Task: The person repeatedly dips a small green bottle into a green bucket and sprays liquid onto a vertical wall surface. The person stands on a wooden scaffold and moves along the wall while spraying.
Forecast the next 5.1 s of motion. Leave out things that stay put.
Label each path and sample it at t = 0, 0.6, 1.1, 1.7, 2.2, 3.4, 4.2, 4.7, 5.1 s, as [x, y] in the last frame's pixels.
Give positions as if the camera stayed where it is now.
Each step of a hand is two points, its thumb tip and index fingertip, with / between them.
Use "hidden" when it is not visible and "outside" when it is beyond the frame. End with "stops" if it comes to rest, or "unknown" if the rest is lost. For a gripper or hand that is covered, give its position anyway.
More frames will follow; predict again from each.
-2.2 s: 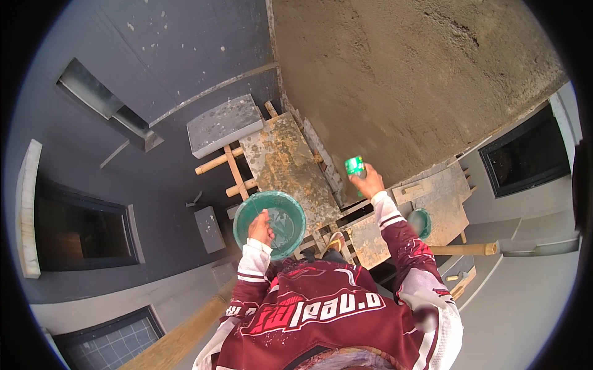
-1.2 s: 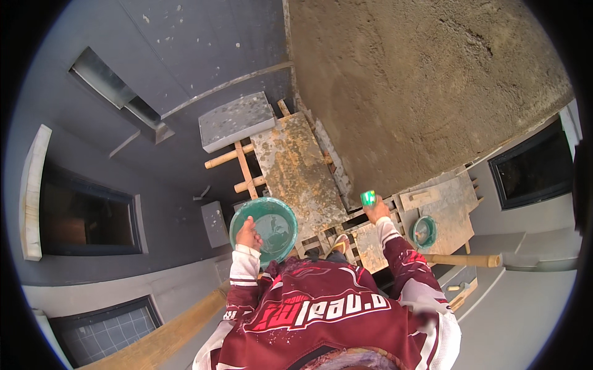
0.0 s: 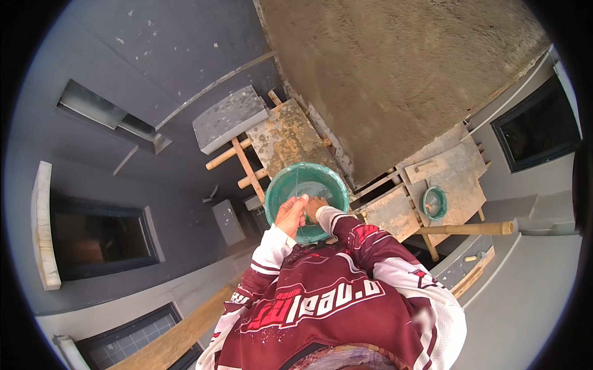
green plastic bucket: [307, 202] [287, 213] [266, 224] [267, 224] [282, 208] [279, 216] [262, 230] [296, 202] [310, 200]
small cut plastic bottle with green label: [305, 200] [365, 138] [395, 214] [370, 162] [289, 191] [328, 190] [286, 155] [301, 129] [313, 107]
left hand: [305, 195]/[305, 204] [281, 197]/[285, 205] [245, 215]/[253, 222] [249, 211]/[253, 220] [274, 194]/[279, 201] [274, 203]/[279, 209] [257, 213]/[262, 217] [302, 192]/[305, 197] [313, 186]/[316, 193]
right hand: [310, 214]/[300, 203] [361, 142]/[375, 134] [392, 223]/[404, 209] [367, 168]/[377, 162] [299, 203]/[293, 180] [329, 200]/[335, 185] [292, 167]/[290, 144] [302, 205]/[301, 195] [314, 212]/[306, 194]

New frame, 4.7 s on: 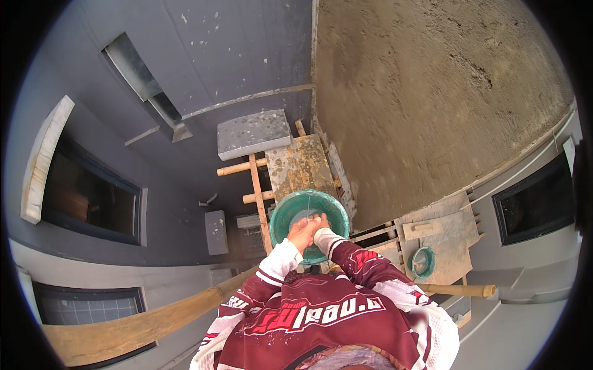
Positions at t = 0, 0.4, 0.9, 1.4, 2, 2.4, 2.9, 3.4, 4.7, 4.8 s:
green plastic bucket: [309, 226] [321, 228] [285, 237] [280, 238] [317, 225] [320, 229] [277, 242] [257, 251] [282, 236] [285, 235]
small cut plastic bottle with green label: [329, 163] [345, 147] [365, 128] [326, 182] [334, 188] [339, 192] [344, 196] [367, 79] [294, 220] [292, 226]
left hand: [318, 218]/[318, 223] [328, 215]/[327, 223] [295, 219]/[294, 227] [285, 220]/[286, 227] [329, 221]/[330, 226] [326, 219]/[326, 225] [276, 228]/[279, 235] [248, 235]/[255, 240] [287, 221]/[289, 227] [290, 220]/[290, 227]
right hand: [306, 232]/[307, 224] [316, 242]/[313, 224] [363, 132]/[367, 128] [329, 195]/[335, 175] [314, 232]/[316, 224] [313, 238]/[318, 224] [341, 203]/[353, 190] [362, 89]/[377, 76] [302, 228]/[300, 212] [300, 234]/[297, 217]

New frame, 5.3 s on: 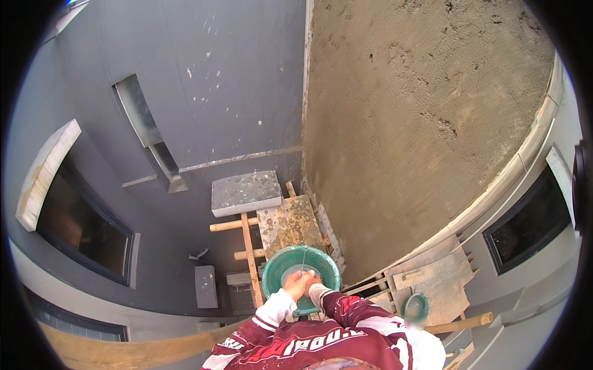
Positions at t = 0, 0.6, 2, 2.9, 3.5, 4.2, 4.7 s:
green plastic bucket: [301, 279] [287, 287] [310, 277] [272, 286] [301, 276] [281, 288] [269, 286]
small cut plastic bottle with green label: [301, 260] [321, 234] hidden [324, 151] [320, 191] [316, 227] [306, 180]
left hand: [312, 271]/[309, 275] [293, 271]/[292, 277] [319, 265]/[317, 269] [282, 267]/[281, 273] [312, 266]/[312, 269] [291, 269]/[290, 276] [280, 264]/[279, 271]
right hand: [299, 287]/[299, 279] [319, 236]/[325, 230] [304, 286]/[303, 270] [325, 162]/[328, 157] [301, 280]/[301, 270] [320, 228]/[324, 225] [315, 191]/[315, 184]

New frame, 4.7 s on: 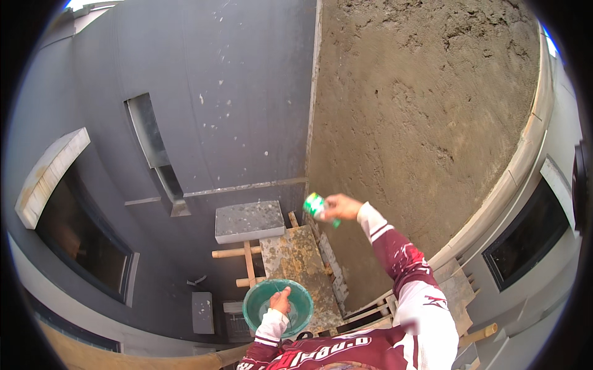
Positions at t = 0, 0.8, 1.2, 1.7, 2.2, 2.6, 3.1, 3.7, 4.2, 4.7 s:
green plastic bucket: [278, 309] [320, 301] [291, 309] [295, 306] [319, 301] [302, 309] [272, 315] [304, 303] [313, 303] [286, 310]
small cut plastic bottle with green label: [317, 207] [344, 188] [359, 178] [317, 273] [314, 291] [312, 302] [354, 131] hidden hidden [383, 164]
left hand: [289, 288]/[288, 295] [326, 287]/[323, 293] [302, 290]/[300, 296] [304, 288]/[303, 294] [327, 292]/[324, 297] [308, 294]/[306, 302] [284, 297]/[283, 306] [309, 291]/[308, 296] [324, 291]/[322, 297] [300, 292]/[299, 297]
right hand: [326, 218]/[325, 211] [312, 315]/[307, 301] [360, 194]/[362, 189] [324, 282]/[323, 268] [309, 311]/[310, 302] [313, 313]/[319, 296] [350, 141]/[352, 144] [307, 314]/[303, 300] [305, 316]/[304, 300] [377, 180]/[378, 175]

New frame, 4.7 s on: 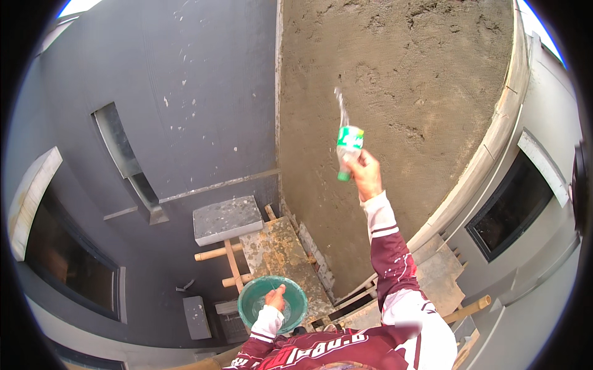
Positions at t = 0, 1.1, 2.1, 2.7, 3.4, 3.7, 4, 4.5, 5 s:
green plastic bucket: [272, 305] [305, 294] [291, 298] [302, 293] [268, 304] [264, 304] [280, 294] [293, 290] [273, 304]
small cut plastic bottle with green label: [349, 148] hidden [312, 259] [327, 177] [341, 51] [313, 104] [292, 289] [281, 295] [298, 244]
left hand: [284, 286]/[283, 291] [314, 285]/[312, 290] [297, 283]/[296, 289] [314, 283]/[312, 288] [280, 285]/[280, 291] [273, 282]/[273, 289] [287, 279]/[287, 284] [305, 282]/[304, 285] [279, 285]/[279, 292]
right hand: [345, 165]/[345, 160] [303, 312]/[298, 298] [320, 269]/[318, 256] [291, 307]/[290, 295] [339, 56]/[340, 59] [315, 119]/[315, 115] [298, 298]/[291, 285] [287, 301]/[286, 294] [298, 253]/[302, 248]

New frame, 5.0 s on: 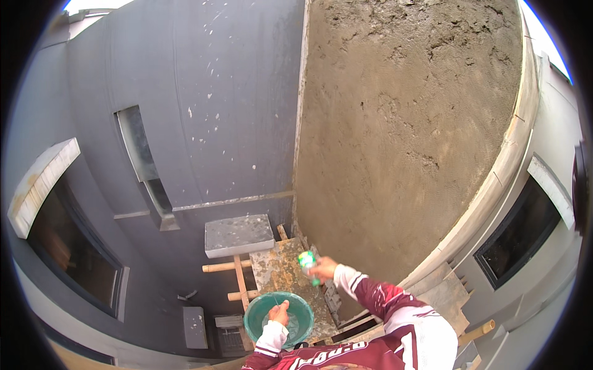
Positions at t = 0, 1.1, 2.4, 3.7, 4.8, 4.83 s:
green plastic bucket: [279, 320] [300, 307] [278, 315] [273, 320] [300, 309] [301, 310]
small cut plastic bottle with green label: [309, 264] hidden [302, 276] [331, 130] [285, 314] [285, 313]
left hand: [286, 302]/[286, 309] [312, 300]/[312, 305] [285, 297]/[286, 305] [288, 303]/[287, 312] [314, 304]/[312, 309] [312, 304]/[311, 309]
right hand: [308, 272]/[312, 268] [300, 321]/[299, 310] [313, 283]/[306, 273] [331, 137]/[331, 141] [299, 323]/[299, 313] [298, 324]/[298, 313]

